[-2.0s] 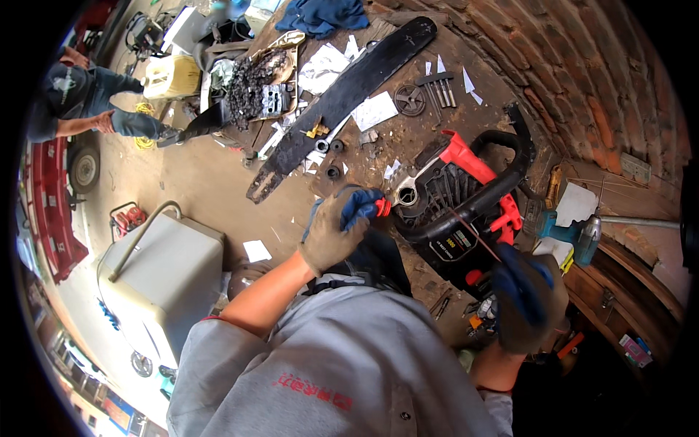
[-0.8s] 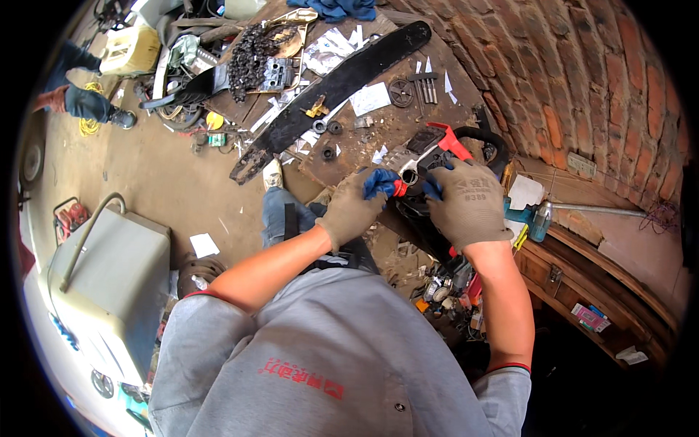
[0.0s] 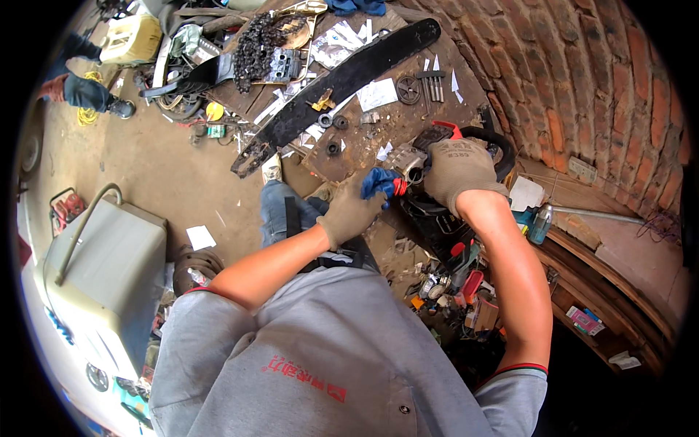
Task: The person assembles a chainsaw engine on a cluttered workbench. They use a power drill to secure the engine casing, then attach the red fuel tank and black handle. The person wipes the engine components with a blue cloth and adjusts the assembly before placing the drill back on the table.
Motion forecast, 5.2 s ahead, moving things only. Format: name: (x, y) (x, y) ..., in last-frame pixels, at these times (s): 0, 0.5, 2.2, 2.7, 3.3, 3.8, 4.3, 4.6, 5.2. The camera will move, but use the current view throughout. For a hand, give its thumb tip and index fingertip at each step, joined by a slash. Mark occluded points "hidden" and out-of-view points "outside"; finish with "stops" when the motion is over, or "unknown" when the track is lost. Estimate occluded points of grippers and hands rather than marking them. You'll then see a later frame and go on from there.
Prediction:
red tank cap with tether: (400, 187) (392, 186) (390, 202) (400, 182) (387, 170) (370, 171) (395, 167) (409, 171) (410, 175)
thin copper wire: hidden hidden (493, 116) (493, 107) hidden hidden (490, 110) (490, 107) (483, 104)
red and black chainsaw body: (442, 202) (442, 202) (448, 167) (443, 186) (443, 197) (455, 202) (460, 201) (461, 205) (453, 204)
left hand: (382, 193)/(387, 180) (374, 191)/(379, 180) (370, 212)/(377, 189) (382, 192)/(382, 178) (370, 182)/(369, 163) (356, 183)/(356, 162) (375, 174)/(389, 153) (386, 184)/(408, 159) (389, 181)/(419, 164)
right hand: (436, 174)/(437, 166) (445, 176)/(446, 162) (506, 155)/(509, 142) (506, 141)/(509, 133) (488, 127)/(492, 121) (483, 132)/(491, 125) stops

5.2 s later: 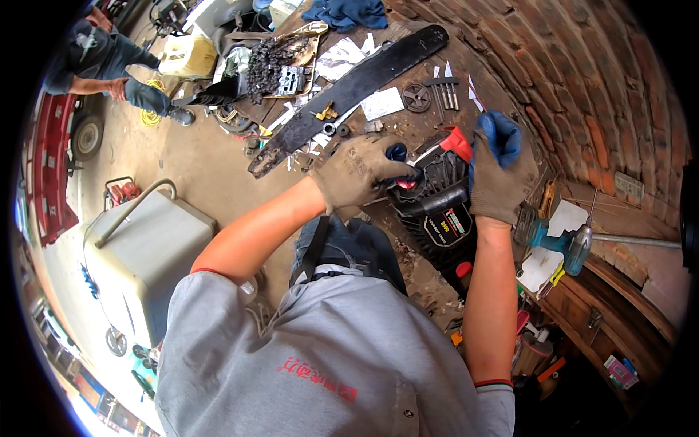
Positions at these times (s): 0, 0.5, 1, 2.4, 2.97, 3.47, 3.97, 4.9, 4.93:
red tank cap with tether: (406, 181) (409, 182) (393, 150) (440, 146) (450, 135) (420, 150) (405, 125) (383, 89) (383, 89)
red and black chainsaw body: (439, 208) (441, 205) (444, 197) (453, 188) (447, 186) (446, 189) (441, 194) (451, 193) (453, 194)
left hand: (385, 187)/(414, 169) (388, 189)/(410, 170) (374, 154)/(377, 138) (424, 146)/(420, 133) (435, 138)/(436, 127) (444, 158)/(451, 145) (427, 129)/(435, 121) (349, 116)/(342, 84) (361, 129)/(357, 96)
right hand: (479, 127)/(492, 116) (482, 127)/(493, 117) (487, 123)/(494, 114) (486, 115)/(493, 107) (483, 114)/(491, 107) (481, 118)/(491, 110) (475, 123)/(487, 116) (473, 133)/(477, 118) (464, 142)/(468, 127)

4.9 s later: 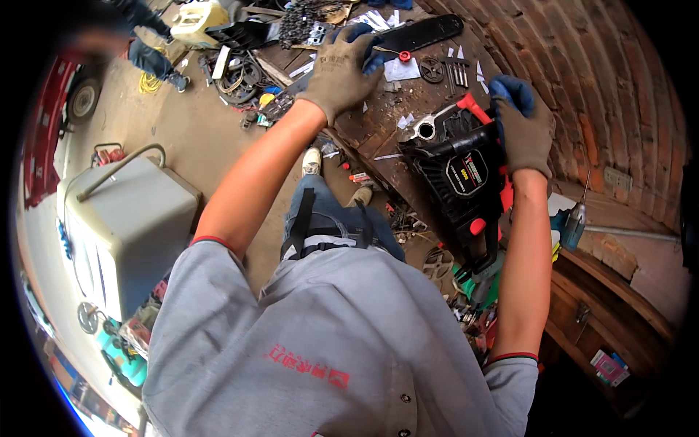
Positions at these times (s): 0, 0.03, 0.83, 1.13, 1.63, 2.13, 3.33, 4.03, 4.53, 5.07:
thin copper wire: hidden hidden (437, 127) (432, 118) hidden hidden (465, 108) (464, 65) (465, 71) (444, 117)
left hand: (383, 64)/(380, 37) (395, 74)/(396, 45) (329, 154)/(332, 137) (310, 188)/(312, 170) (317, 202)/(314, 188) (312, 206)/(311, 192) (306, 202)/(306, 194) (300, 208)/(301, 202) (308, 219)/(308, 213) (300, 209)/(298, 201)
right hand: (494, 89)/(496, 81) (488, 92)/(490, 84) (473, 130)/(457, 115) (461, 134)/(444, 126) (445, 130)/(437, 124) (445, 120)/(450, 117) (492, 109)/(487, 95) (493, 74)/(490, 68) (490, 78)/(489, 76) (467, 120)/(461, 113)

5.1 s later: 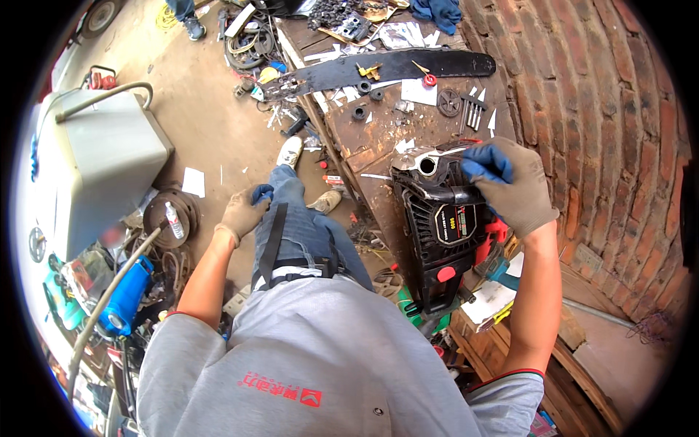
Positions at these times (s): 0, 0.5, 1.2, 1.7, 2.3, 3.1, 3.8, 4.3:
thin copper wire: (451, 157) hidden hidden hidden (452, 159) hidden hidden (332, 211)
left hand: (267, 201)/(267, 191) (260, 213)/(261, 205) (262, 214)/(262, 205) (264, 215)/(263, 206) (263, 202)/(263, 195) (369, 286)/(406, 258) (315, 237)/(353, 203) (360, 201)/(351, 219)
right hand: (473, 168)/(470, 158) (447, 174)/(432, 164) (448, 157)/(447, 152) (454, 159)/(452, 158) (474, 159)/(477, 152) (408, 290)/(419, 269) (369, 245)/(379, 245) (322, 238)/(333, 221)

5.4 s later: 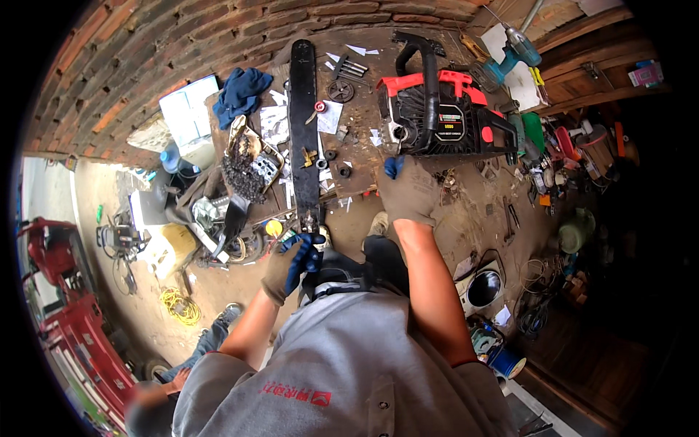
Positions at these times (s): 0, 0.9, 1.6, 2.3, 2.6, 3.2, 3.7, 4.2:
thin copper wire: (396, 151) hidden (396, 149) (402, 153) (402, 145) (405, 154) (383, 224) (438, 166)
left hand: (304, 238)/(317, 238) (296, 251)/(300, 246) (306, 254)/(314, 253) (326, 258)/(332, 255) (325, 257)/(332, 253) (325, 246)/(331, 242) (362, 224)/(366, 219) (446, 170)/(433, 161)
right hand: (385, 164)/(398, 171) (388, 146)/(396, 153) (387, 159)/(394, 165) (398, 168)/(408, 174) (391, 153)/(405, 161) (395, 174)/(408, 173) (405, 244)/(403, 221) (466, 188)/(458, 178)

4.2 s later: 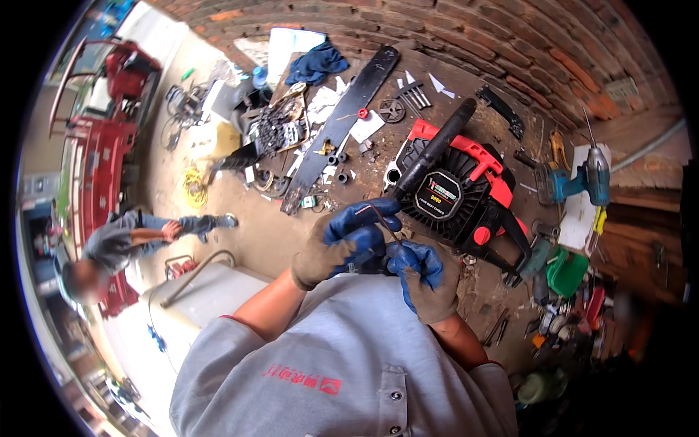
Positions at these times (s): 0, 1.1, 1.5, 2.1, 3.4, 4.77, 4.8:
red tank cap with tether: (363, 114) (376, 111) (383, 111) (391, 153) (345, 191) (322, 277) (325, 277)
thin copper wire: (384, 224) hidden hidden hidden hidden (501, 197) (501, 197)
left hand: (368, 229)/(387, 217) (365, 116)/(364, 116) (381, 125)/(385, 103) (386, 161)/(399, 121) (341, 202)/(346, 182) (334, 295)/(327, 276) (337, 295)/(330, 275)
right hand: (402, 263)/(401, 249) (529, 199)/(527, 206) (533, 192)/(540, 170) (409, 171)/(388, 133) (452, 230)/(468, 194) (557, 144)/(556, 143) (558, 145)/(557, 143)

